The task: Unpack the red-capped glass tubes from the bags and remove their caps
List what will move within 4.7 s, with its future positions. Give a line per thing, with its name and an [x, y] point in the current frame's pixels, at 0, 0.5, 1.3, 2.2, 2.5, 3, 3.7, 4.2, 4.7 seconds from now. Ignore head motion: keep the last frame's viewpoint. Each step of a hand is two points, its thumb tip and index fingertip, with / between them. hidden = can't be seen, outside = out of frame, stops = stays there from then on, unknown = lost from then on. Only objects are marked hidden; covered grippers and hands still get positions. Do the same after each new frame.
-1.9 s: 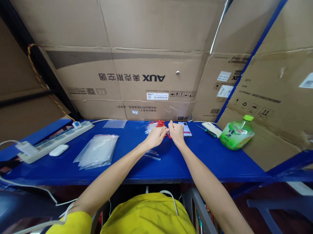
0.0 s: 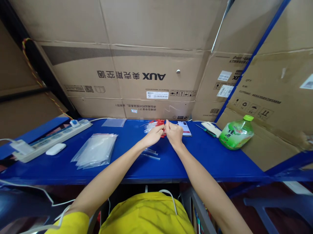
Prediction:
clear glass tube: [166, 126] [171, 128] [165, 117] [148, 147] [149, 149] stops
small red cap: hidden [168, 129] [149, 117] [147, 120] [153, 124] [172, 124] [171, 133] hidden hidden
left hand: [163, 132]/[168, 134] [169, 130]/[166, 137] [150, 118]/[153, 118] [149, 122]/[148, 119] [153, 124]/[152, 125] [162, 136]/[162, 135] [162, 139]/[163, 138] [162, 134]/[164, 133] [151, 116]/[150, 115]
right hand: [167, 121]/[166, 129] [169, 119]/[169, 126] [165, 116]/[163, 115] [146, 150]/[148, 147] [154, 132]/[155, 128] [172, 125]/[173, 125] [172, 133]/[172, 133] [169, 137]/[169, 134] [164, 130]/[167, 125]

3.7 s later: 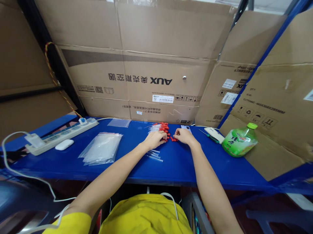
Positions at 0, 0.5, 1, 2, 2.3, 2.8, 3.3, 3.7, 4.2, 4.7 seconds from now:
clear glass tube: hidden hidden [151, 121] [169, 128] [170, 128] [172, 124] [174, 121] [167, 120] hidden hidden
left hand: [166, 142]/[166, 141] [166, 136]/[168, 135] [156, 118]/[155, 117] [170, 129]/[162, 138] [170, 128]/[162, 138] [155, 118]/[148, 131] [169, 126]/[170, 127] [162, 122]/[165, 124] [162, 126]/[167, 127] [163, 128]/[165, 128]
right hand: [175, 136]/[175, 136] [172, 140]/[171, 137] [168, 133]/[171, 128] [170, 123]/[169, 130] [171, 120]/[169, 130] unknown

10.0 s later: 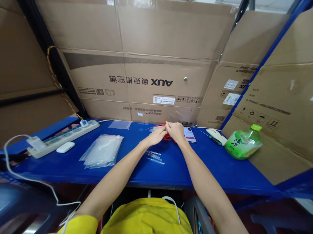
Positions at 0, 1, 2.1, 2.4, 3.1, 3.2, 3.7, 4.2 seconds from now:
clear glass tube: hidden [171, 130] [173, 130] [179, 127] [154, 144] [152, 146] [152, 150] hidden
small red cap: hidden [168, 131] [168, 131] [160, 125] [150, 121] [150, 122] [156, 125] [160, 126]
clear glass tube: [156, 161] [156, 161] [156, 161] [156, 161] [156, 161] [156, 161] [156, 161] [156, 155]
left hand: [165, 131]/[169, 134] [169, 131]/[167, 137] [171, 131]/[166, 137] [161, 126]/[160, 130] [152, 121]/[151, 121] [152, 122]/[151, 121] [157, 125]/[156, 126] [160, 127]/[159, 129]
right hand: [167, 123]/[167, 127] [172, 124]/[172, 134] [176, 122]/[176, 131] [182, 121]/[180, 127] [155, 147]/[152, 143] [155, 149]/[151, 146] [153, 161]/[150, 152] [157, 151]/[154, 146]

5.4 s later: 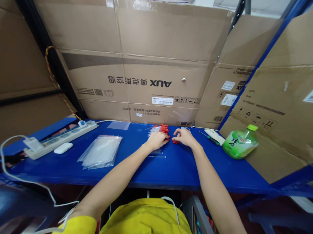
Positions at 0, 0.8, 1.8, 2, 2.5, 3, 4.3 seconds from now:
red-capped glass tube: hidden hidden [159, 123] [159, 123] [167, 129] [168, 130] [171, 128]
left hand: [167, 141]/[168, 140] [167, 142]/[166, 140] [162, 121]/[161, 123] [163, 123]/[162, 121] [165, 132]/[167, 135] [166, 133]/[168, 135] [169, 130]/[169, 131]
right hand: [172, 139]/[174, 137] [171, 132]/[173, 133] [167, 130]/[164, 131] [168, 130]/[166, 132] [169, 128]/[171, 137] [169, 127]/[170, 138] [173, 123]/[175, 134]

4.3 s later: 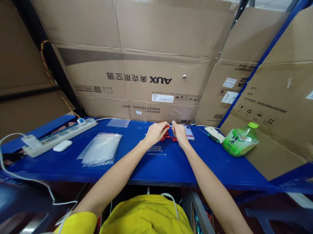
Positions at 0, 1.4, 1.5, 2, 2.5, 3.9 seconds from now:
left hand: [169, 128]/[169, 129] [167, 131]/[171, 133] [167, 132]/[169, 135] [166, 132]/[166, 135] [168, 130]/[170, 134] [169, 130]/[174, 132]
right hand: [173, 121]/[174, 132] [169, 124]/[169, 134] [169, 124]/[171, 135] [168, 127]/[166, 137] [169, 125]/[168, 135] [168, 125]/[170, 134]

